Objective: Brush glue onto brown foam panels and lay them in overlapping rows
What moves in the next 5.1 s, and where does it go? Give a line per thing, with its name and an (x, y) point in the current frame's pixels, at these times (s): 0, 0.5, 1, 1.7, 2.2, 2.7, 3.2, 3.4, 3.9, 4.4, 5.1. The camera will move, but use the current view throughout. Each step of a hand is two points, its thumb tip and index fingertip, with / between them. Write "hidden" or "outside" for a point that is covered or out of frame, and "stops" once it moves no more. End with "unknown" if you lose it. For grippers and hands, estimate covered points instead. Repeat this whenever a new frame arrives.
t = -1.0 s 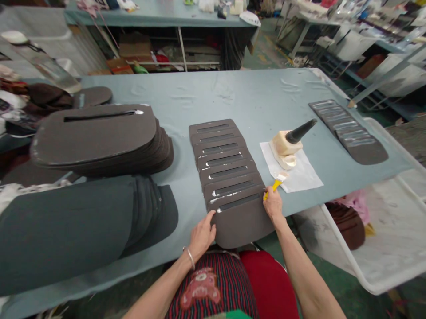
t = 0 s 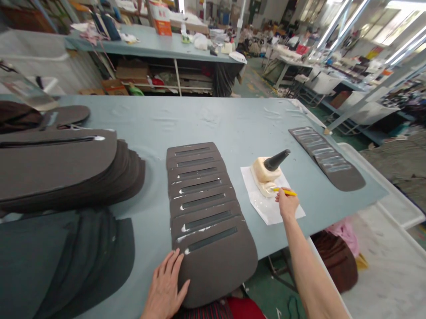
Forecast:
yellow-handled glue brush: (285, 191) (274, 216) (203, 257) (217, 238) (236, 220) (198, 239) (239, 230) (180, 266) (196, 264) (196, 252) (184, 224)
left hand: (183, 277)/(184, 255) (180, 282)/(180, 259) (175, 292)/(171, 273) (171, 278)/(170, 259) (170, 261)/(173, 248) (168, 269)/(171, 255) (175, 281)/(174, 263) (175, 281)/(171, 264) (176, 281)/(172, 264) (175, 282)/(174, 269) (173, 243)/(175, 235)
right hand: (280, 191)/(281, 189) (269, 216)/(269, 214) (205, 259)/(206, 255) (215, 239)/(216, 237) (228, 222)/(230, 220) (196, 242)/(197, 238) (234, 232)/(235, 229) (188, 266)/(188, 261) (202, 268)/(200, 263) (195, 257)/(195, 252) (188, 224)/(189, 222)

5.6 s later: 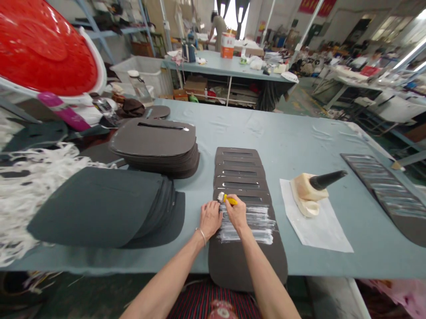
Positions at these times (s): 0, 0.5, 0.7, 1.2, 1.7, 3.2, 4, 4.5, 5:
yellow-handled glue brush: (228, 198) (250, 197) (240, 198) (231, 180) (260, 180) (275, 190) (255, 176) (243, 168) (258, 165)
left hand: (221, 212)/(223, 205) (221, 212)/(222, 204) (221, 212)/(222, 204) (220, 197)/(222, 190) (221, 196)/(222, 190) (219, 200)/(223, 194) (226, 185)/(224, 191) (223, 176)/(224, 171) (222, 176)/(222, 172)
right hand: (232, 199)/(230, 198) (245, 197)/(244, 198) (244, 199)/(242, 199) (231, 181)/(230, 181) (256, 180)/(255, 181) (276, 190)/(275, 191) unknown

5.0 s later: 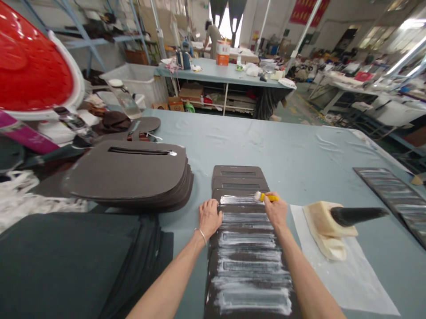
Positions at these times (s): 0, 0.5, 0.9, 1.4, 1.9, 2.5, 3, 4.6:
yellow-handled glue brush: (266, 197) (251, 187) (263, 184) (240, 178) (266, 180) (265, 173) (260, 169) (309, 210)
left hand: (220, 212)/(220, 205) (218, 203)/(219, 197) (218, 199)/(220, 192) (216, 195)/(218, 188) (216, 190)/(218, 186) (218, 184)/(220, 181) (218, 183)/(221, 179) (215, 180)/(214, 176)
right hand: (265, 197)/(262, 197) (250, 187)/(249, 187) (260, 182)/(259, 183) (240, 179)/(239, 180) (264, 179)/(263, 180) (263, 171)/(263, 172) (258, 168)/(256, 168) (309, 211)/(309, 211)

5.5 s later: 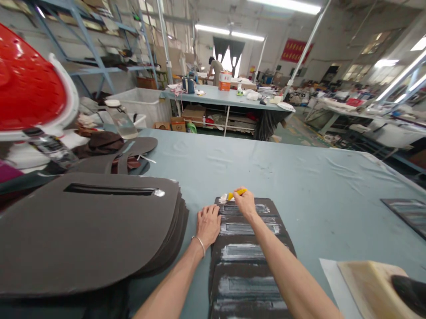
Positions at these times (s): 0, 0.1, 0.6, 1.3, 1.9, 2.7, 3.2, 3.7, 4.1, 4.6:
yellow-handled glue brush: (233, 195) (263, 195) (247, 193) (234, 213) (235, 204) (276, 208) (261, 208) (277, 232) (245, 235) (306, 243)
left hand: (221, 216)/(222, 210) (220, 216)/(222, 210) (220, 216)/(223, 210) (220, 230)/(225, 225) (222, 227)/(224, 224) (222, 227)/(224, 223) (216, 224)/(221, 221) (218, 249)/(226, 242) (217, 249)/(223, 243) (222, 261)/(228, 253)
right hand: (239, 193)/(236, 194) (262, 194)/(260, 195) (248, 193)/(245, 193) (238, 212)/(234, 211) (241, 204)/(238, 203) (276, 206)/(275, 205) (261, 209)/(259, 208) (280, 231)/(276, 231) (249, 234)/(245, 233) (312, 243)/(307, 240)

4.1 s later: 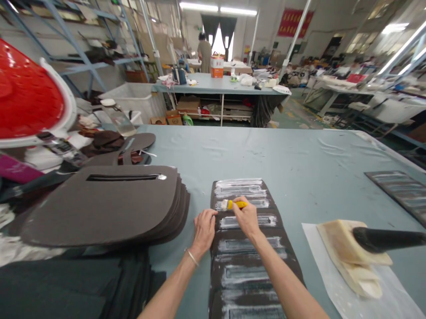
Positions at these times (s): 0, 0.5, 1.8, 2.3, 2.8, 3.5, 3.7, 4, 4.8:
yellow-handled glue brush: (234, 205) (284, 208) (242, 236) (238, 237) (268, 225) (283, 224) (269, 220) (245, 225) (280, 200)
left hand: (212, 218)/(218, 214) (217, 226)/(222, 220) (217, 252)/(222, 242) (219, 252)/(224, 243) (217, 239)/(221, 234) (217, 239)/(222, 234) (216, 239)/(222, 234) (216, 240)/(221, 234) (219, 216)/(222, 216)
right hand: (236, 203)/(234, 204) (287, 207)/(285, 206) (249, 236)/(244, 235) (246, 235)/(240, 234) (272, 227)/(267, 225) (287, 224)/(284, 223) (268, 221)/(265, 221) (248, 226)/(245, 225) (281, 199)/(278, 199)

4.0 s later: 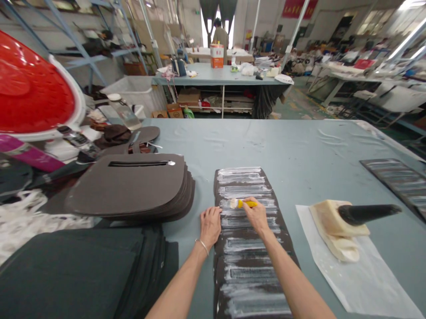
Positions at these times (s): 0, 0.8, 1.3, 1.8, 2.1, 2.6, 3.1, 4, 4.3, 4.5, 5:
yellow-handled glue brush: (244, 204) (275, 183) (253, 173) (270, 204) (238, 228) (250, 237) (304, 239) (310, 273) (249, 279) (299, 274) (310, 285)
left hand: (219, 216)/(224, 212) (221, 197)/(224, 197) (219, 187)/(224, 183) (218, 212)/(221, 209) (221, 240)/(226, 234) (220, 247)/(225, 241) (223, 256)/(229, 247) (224, 294)/(231, 280) (225, 294)/(231, 280) (223, 294)/(230, 279) (219, 293)/(225, 280)
right hand: (246, 204)/(244, 204) (277, 182)/(274, 183) (255, 172)/(252, 172) (272, 204)/(270, 203) (242, 229)/(238, 228) (253, 239)/(250, 236) (300, 238)/(299, 237) (310, 276)/(308, 274) (256, 282)/(252, 278) (296, 273)/(294, 273) (312, 286)/(309, 284)

